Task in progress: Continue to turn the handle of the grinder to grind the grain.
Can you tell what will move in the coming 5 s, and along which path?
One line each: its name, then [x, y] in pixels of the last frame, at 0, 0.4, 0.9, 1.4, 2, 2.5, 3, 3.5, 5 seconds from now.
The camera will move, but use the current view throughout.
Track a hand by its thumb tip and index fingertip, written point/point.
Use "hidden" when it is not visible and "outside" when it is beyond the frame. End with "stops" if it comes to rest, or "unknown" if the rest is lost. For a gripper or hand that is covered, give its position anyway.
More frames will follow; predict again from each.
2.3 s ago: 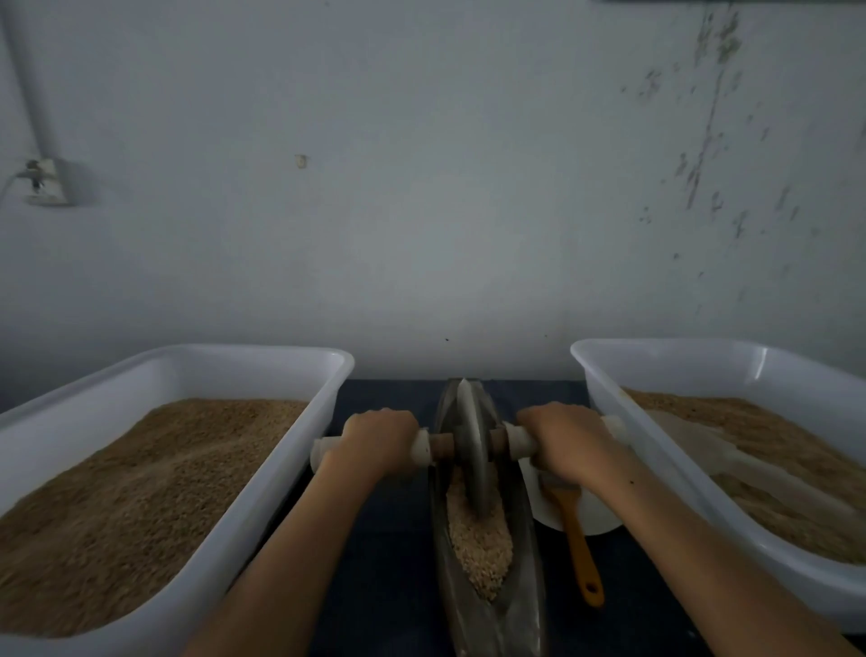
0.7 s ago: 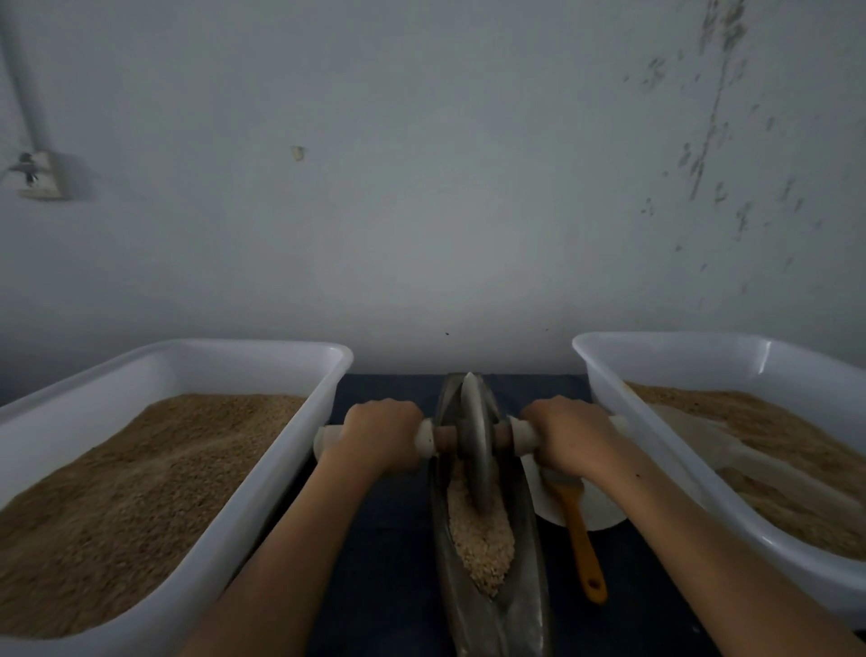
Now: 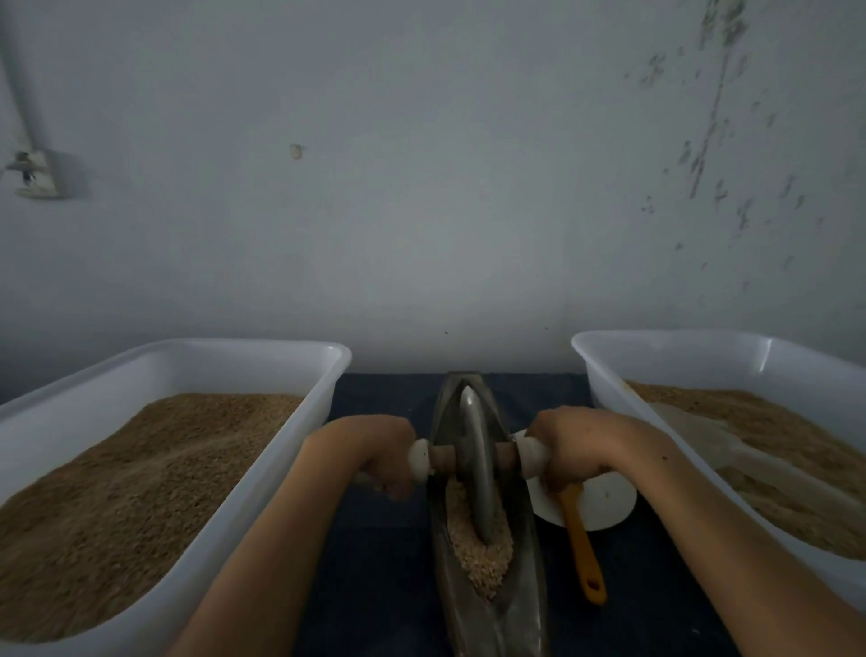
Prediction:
metal grinding wheel with axle handles: [476, 456] [470, 431] [476, 457] [467, 429] [475, 447] [475, 435] [470, 443] [474, 442] [475, 435]
left hand: [403, 493]/[406, 482] [415, 458]/[410, 434] [401, 493]/[402, 482] [410, 454]/[410, 429] [408, 479]/[407, 463] [410, 458]/[408, 431] [408, 473]/[408, 460] [405, 472]/[407, 444] [409, 458]/[409, 432]
right hand: [547, 482]/[544, 466] [533, 433]/[524, 430] [549, 486]/[546, 474] [524, 421]/[522, 423] [542, 468]/[537, 453] [541, 446]/[531, 437] [542, 445]/[531, 440] [544, 460]/[536, 446] [546, 443]/[538, 438]

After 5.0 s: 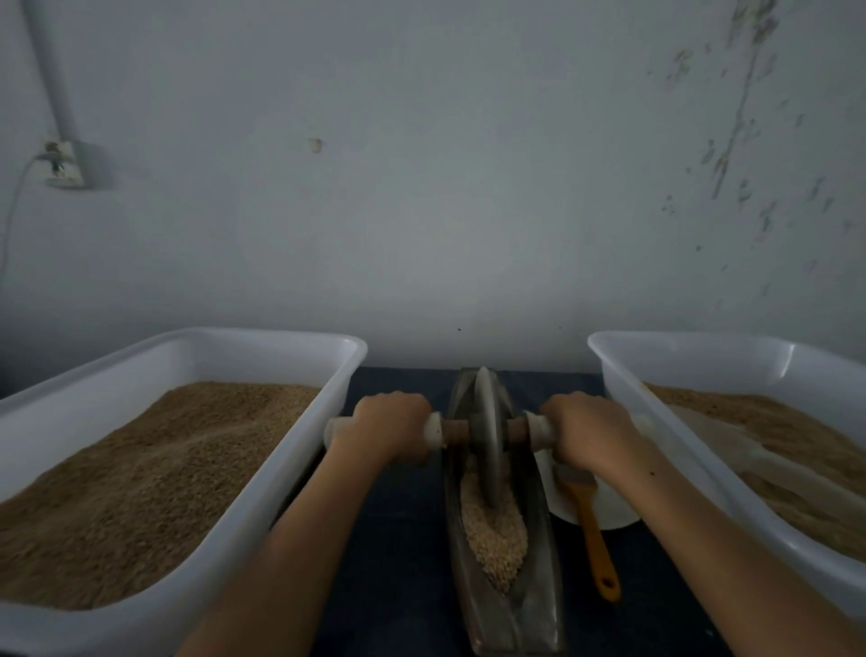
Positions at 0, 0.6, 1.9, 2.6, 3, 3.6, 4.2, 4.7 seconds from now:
left hand: [423, 451]/[422, 426] [423, 471]/[425, 449] [438, 438]/[437, 409] [425, 474]/[427, 460] [430, 445]/[427, 422] [425, 468]/[422, 453] [420, 470]/[416, 451] [422, 449]/[419, 425]
right hand: [560, 441]/[552, 435] [559, 478]/[558, 464] [542, 429]/[535, 427] [556, 460]/[553, 456] [547, 442]/[540, 433] [562, 467]/[561, 462] [562, 474]/[555, 460] [547, 432]/[541, 425]

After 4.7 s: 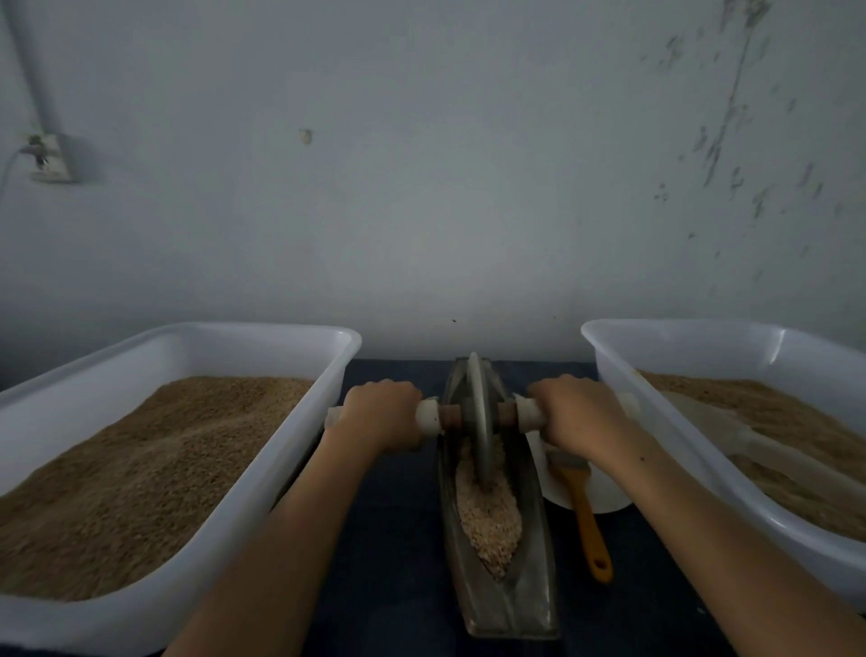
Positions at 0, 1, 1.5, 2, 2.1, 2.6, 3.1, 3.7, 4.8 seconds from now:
metal grinding wheel with axle handles: [479, 415] [475, 412] [482, 436] [481, 411] [479, 412] [481, 439] [475, 415] [484, 419] [486, 413]
left hand: [418, 439]/[414, 415] [416, 438]/[412, 415] [405, 470]/[401, 464] [416, 428]/[413, 406] [414, 434]/[412, 411] [399, 478]/[400, 466] [410, 445]/[408, 421] [411, 440]/[407, 419] [416, 425]/[414, 401]
right hand: [541, 419]/[536, 413] [545, 407]/[538, 407] [562, 465]/[559, 451] [549, 419]/[541, 415] [550, 418]/[541, 414] [565, 463]/[560, 449] [549, 419]/[540, 411] [555, 427]/[552, 423] [554, 427]/[545, 419]

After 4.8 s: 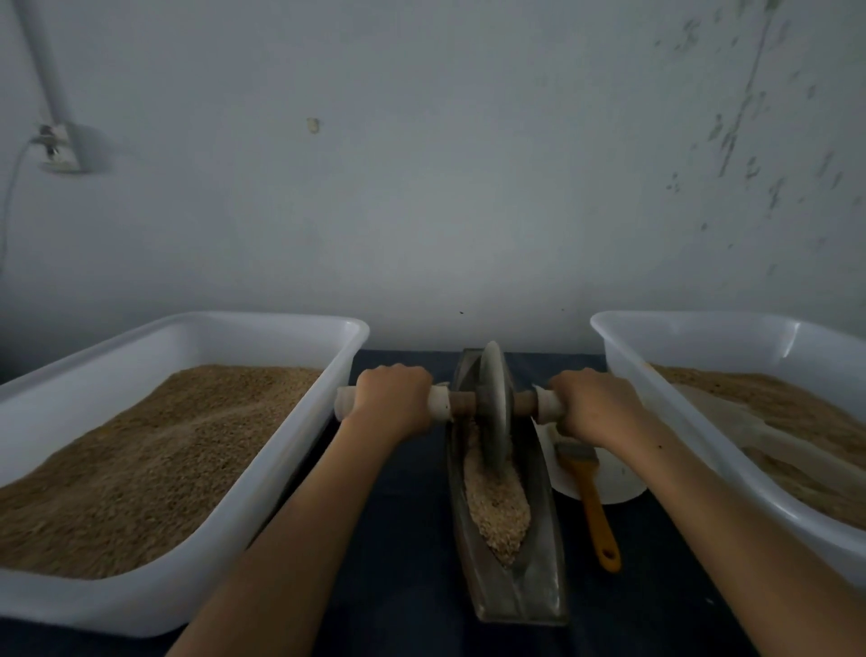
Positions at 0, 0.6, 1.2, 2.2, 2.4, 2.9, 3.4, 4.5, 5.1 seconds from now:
metal grinding wheel with axle handles: [494, 404] [488, 418] [491, 422] [493, 425] [492, 420] [490, 406] [485, 409] [492, 398] [488, 427]
left hand: [423, 415]/[421, 391] [417, 449]/[413, 433] [414, 454]/[413, 432] [411, 458]/[411, 444] [414, 448]/[412, 426] [415, 433]/[414, 404] [416, 442]/[413, 415] [420, 412]/[418, 387] [406, 463]/[404, 454]
right hand: [563, 419]/[553, 410] [568, 429]/[566, 427] [570, 445]/[568, 434] [582, 448]/[574, 440] [570, 438]/[567, 430] [561, 415]/[554, 408] [561, 413]/[558, 409] [556, 400]/[551, 402] [572, 454]/[568, 440]

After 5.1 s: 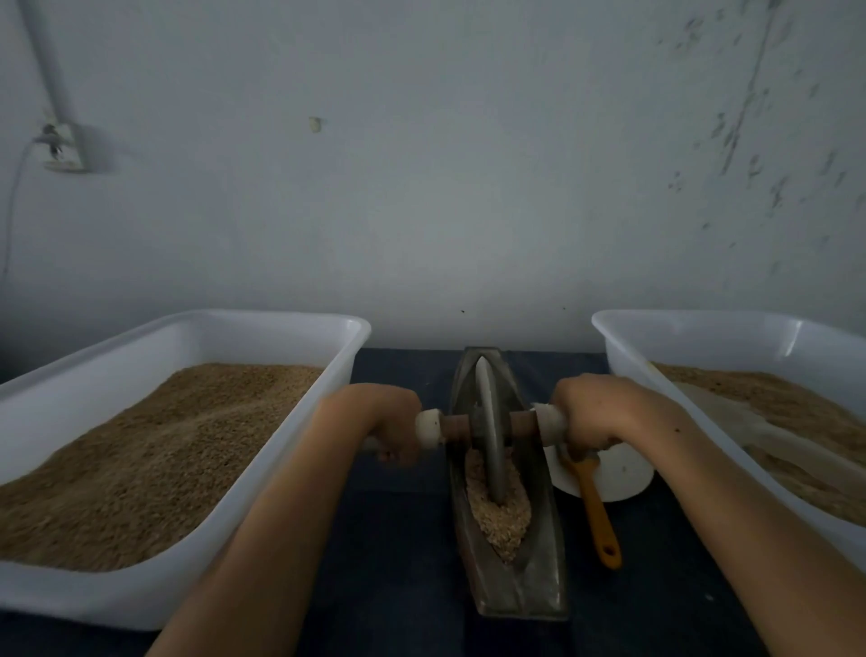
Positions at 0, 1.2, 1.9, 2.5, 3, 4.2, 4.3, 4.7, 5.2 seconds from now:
metal grinding wheel with axle handles: [489, 425] [490, 399] [493, 429] [486, 408] [494, 417] [483, 397] [483, 398] [492, 428] [484, 397]
left hand: [407, 461]/[405, 452] [419, 426]/[416, 400] [404, 462]/[407, 445] [411, 443]/[408, 414] [408, 448]/[407, 427] [411, 430]/[410, 401] [410, 433]/[409, 403] [403, 467]/[401, 449] [411, 422]/[409, 398]
right hand: [573, 452]/[568, 438] [558, 403]/[551, 400] [568, 459]/[566, 442] [560, 412]/[553, 404] [569, 434]/[566, 429] [558, 400]/[550, 392] [558, 394]/[550, 392] [571, 459]/[574, 444] [558, 393]/[559, 397]

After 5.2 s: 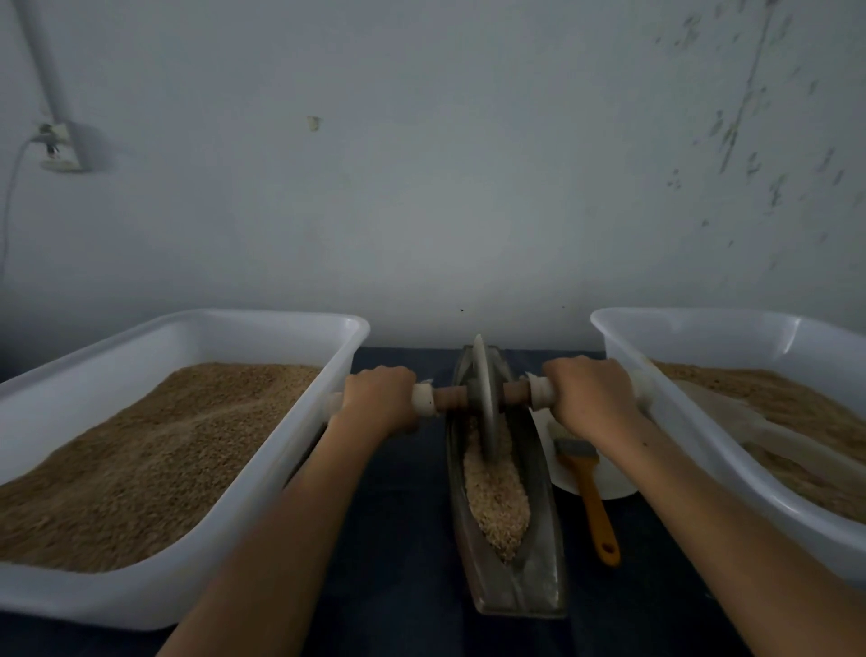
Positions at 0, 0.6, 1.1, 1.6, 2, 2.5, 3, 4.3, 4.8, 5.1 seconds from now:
metal grinding wheel with axle handles: [483, 396] [488, 426] [490, 399] [495, 423] [491, 398] [500, 429] [497, 398] [500, 425] [490, 397] [496, 406]
left hand: [410, 421]/[408, 397] [398, 470]/[397, 455] [410, 427]/[406, 400] [400, 457]/[400, 438] [408, 422]/[405, 396] [391, 460]/[392, 442] [401, 400]/[403, 381] [393, 447]/[394, 431] [418, 418]/[421, 393] [430, 423]/[434, 399]
right hand: [558, 391]/[558, 395] [569, 448]/[571, 439] [562, 407]/[556, 401] [569, 460]/[571, 444] [560, 406]/[554, 400] [576, 468]/[579, 454] [562, 415]/[558, 409] [568, 469]/[564, 453] [550, 402]/[544, 400] [557, 425]/[553, 418]

